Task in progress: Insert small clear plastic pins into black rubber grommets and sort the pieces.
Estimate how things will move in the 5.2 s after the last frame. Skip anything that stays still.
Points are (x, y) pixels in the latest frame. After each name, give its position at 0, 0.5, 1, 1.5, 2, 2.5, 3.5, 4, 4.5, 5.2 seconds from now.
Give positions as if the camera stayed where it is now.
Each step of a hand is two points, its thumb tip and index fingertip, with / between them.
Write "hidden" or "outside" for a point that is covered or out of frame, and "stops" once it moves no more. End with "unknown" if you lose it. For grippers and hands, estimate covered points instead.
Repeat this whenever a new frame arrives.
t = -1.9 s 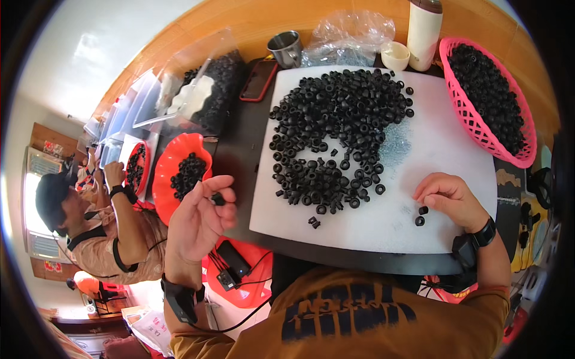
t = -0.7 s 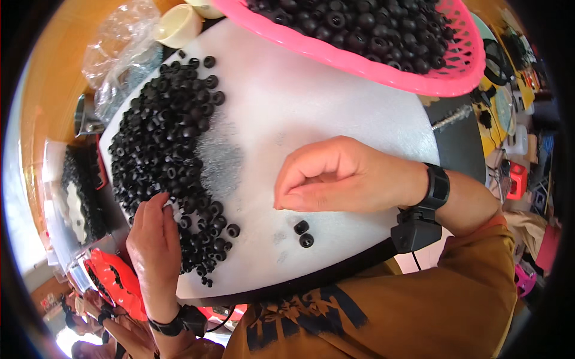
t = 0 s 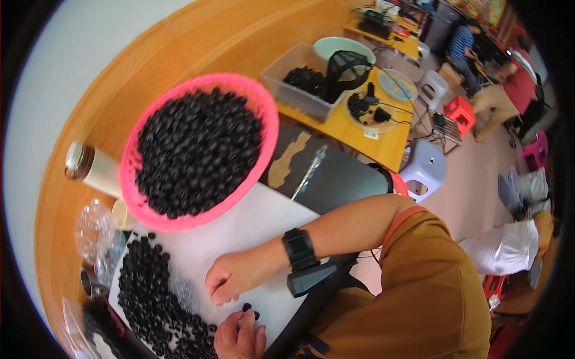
black rubber grommet: (247, 308) hidden hidden hidden hidden (228, 302) stops
black rubber grommet: (255, 315) (261, 288) hidden hidden hidden (229, 316) stops
left hand: (259, 329)/(251, 315) (270, 311)/(257, 288) (262, 299)/(256, 280) (244, 294)/(234, 284) (224, 308)/(221, 292) outside (232, 355)/(227, 357) (230, 356)/(225, 357) (227, 357)/(224, 358) (223, 353)/(220, 353)
right hand: (217, 302)/(225, 304) (216, 302)/(220, 302) (214, 304)/(218, 305) (212, 302)/(213, 301) (216, 292)/(217, 292) (221, 291)/(222, 293) (225, 289)/(226, 293) (225, 290)/(226, 294) (225, 292)/(225, 295) (220, 293)/(223, 294)

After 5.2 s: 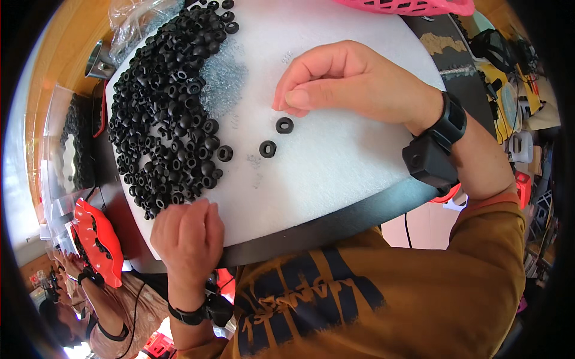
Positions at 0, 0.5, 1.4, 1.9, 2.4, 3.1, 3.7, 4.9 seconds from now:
black rubber grommet: (284, 126) (284, 126) (284, 126) (284, 126) (284, 126) (257, 165) (292, 236) (285, 152)
left hand: (207, 205)/(203, 204) (227, 212)/(228, 203) (260, 185)/(249, 185) (248, 185)/(241, 185) (248, 189)/(242, 176) (259, 218)/(230, 193) (296, 263)/(287, 255) (242, 197)/(233, 184)
right hand: (295, 100)/(288, 110) (310, 105)/(301, 112) (301, 98)/(290, 106) (298, 100)/(288, 110) (304, 140)/(297, 132) (275, 162)/(254, 150) (310, 248)/(286, 239) (296, 165)/(281, 148)

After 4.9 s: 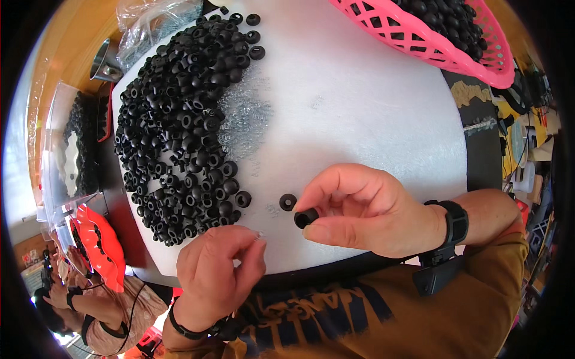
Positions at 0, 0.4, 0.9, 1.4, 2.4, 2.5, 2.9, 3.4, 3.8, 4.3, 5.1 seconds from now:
black rubber grommet: (306, 218) (305, 222) (307, 227) (321, 228) (304, 245) (303, 244) (316, 235) (305, 240) (325, 212) (319, 197) (316, 199)
small black plastic plug: (194, 256) (194, 256) (194, 256) (194, 256) (194, 256) (194, 256) (194, 256) (206, 258) (296, 222) (297, 198) (301, 198)
small clear coiled pin: (261, 235) (301, 230) (302, 234) (300, 238) (296, 246) (300, 244) (315, 233) (303, 239) (320, 209) hidden hidden
left hand: (256, 241)/(250, 235) (290, 242)/(287, 228) (285, 236)/(292, 222) (296, 243)/(302, 234) (288, 253)/(291, 240) (284, 262)/(291, 249) (180, 263)/(176, 252) (209, 263)/(201, 253) (285, 232)/(285, 200) (290, 198)/(284, 174) (293, 204)/(298, 171)
right hand: (316, 234)/(302, 211) (315, 240)/(298, 219) (315, 244)/(298, 224) (324, 245)/(312, 223) (314, 257)/(304, 242) (315, 260)/(301, 243) (330, 248)/(312, 227) (324, 248)/(303, 231) (340, 228)/(315, 206) (331, 215)/(313, 194) (327, 220)/(314, 199)

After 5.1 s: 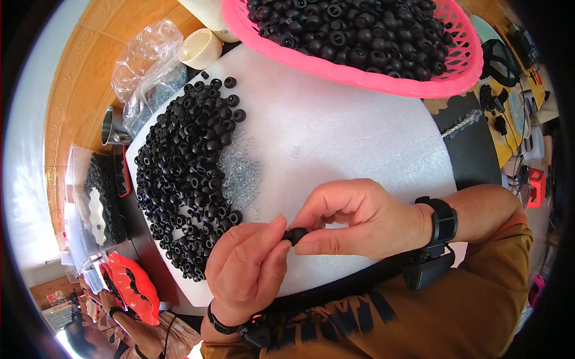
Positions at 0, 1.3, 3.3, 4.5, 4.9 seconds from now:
left hand: (285, 240)/(279, 217) (301, 232)/(289, 215) (306, 235)/(296, 217) (309, 232)/(281, 205) (305, 237)/(276, 206)
right hand: (307, 251)/(297, 236) (309, 235)/(297, 235) (304, 231)/(299, 255) (305, 217)/(289, 237) (303, 232)/(298, 256)

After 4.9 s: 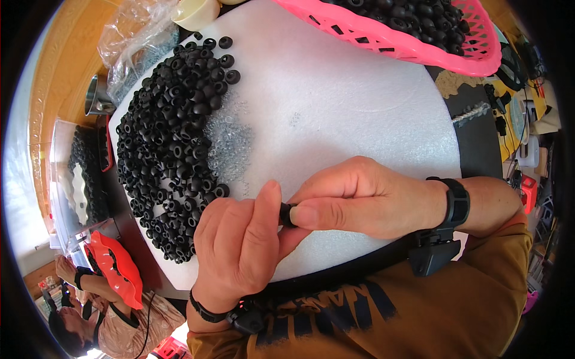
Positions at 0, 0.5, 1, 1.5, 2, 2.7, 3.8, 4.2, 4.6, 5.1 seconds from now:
black rubber grommet: (287, 215) (289, 217) (291, 219) (309, 218) (318, 211) (264, 257) hidden hidden hidden hidden
left hand: (301, 217)/(271, 179) (309, 219)/(282, 191) (305, 219)/(280, 187) (311, 235)/(299, 199) (314, 228)/(294, 222) (242, 259)/(244, 249) unknown
right hand: (304, 211)/(294, 240) (309, 217)/(299, 243) (314, 221)/(295, 246) (318, 213)/(311, 224) (327, 212)/(318, 215) (299, 257)/(286, 251) (343, 341)/(274, 296) (329, 328)/(294, 315) (332, 329)/(318, 321) (365, 310)/(351, 304)

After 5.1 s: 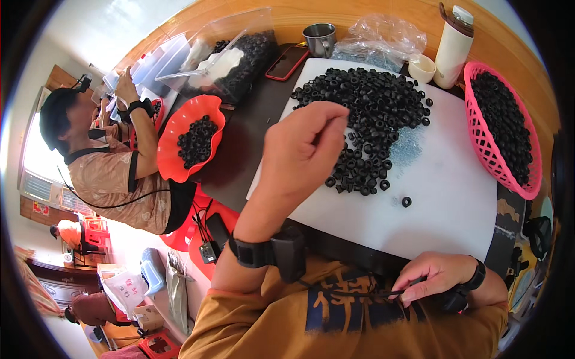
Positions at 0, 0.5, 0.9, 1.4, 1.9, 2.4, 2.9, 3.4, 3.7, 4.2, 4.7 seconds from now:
black rubber grommet: (385, 185) (385, 185) (385, 185) (383, 186) (422, 196) (432, 198) (441, 190) (440, 188) (433, 193) (434, 200) (434, 206)
small clear coiled pin: hidden hidden hidden hidden hidden hidden hidden (395, 187) (411, 198) (423, 201) (436, 204)
left hand: (339, 124)/(341, 115) (315, 124)/(317, 116) (359, 189)/(364, 182) (371, 192)/(384, 181) (398, 209)/(419, 189) (397, 176)/(406, 162) (381, 183)/(392, 172) (386, 186)/(397, 176) (399, 198)/(415, 186) (403, 220)/(430, 198) (325, 193)/(339, 173)
right hand: (406, 299)/(390, 298) (404, 280)/(382, 267) (403, 280)/(383, 275) (430, 212)/(418, 212) (437, 200)/(418, 198) (435, 200)/(424, 206) (445, 193)/(433, 194) (441, 192)/(430, 193) (434, 199)/(423, 196) (434, 213)/(425, 206) (444, 206)/(433, 201)

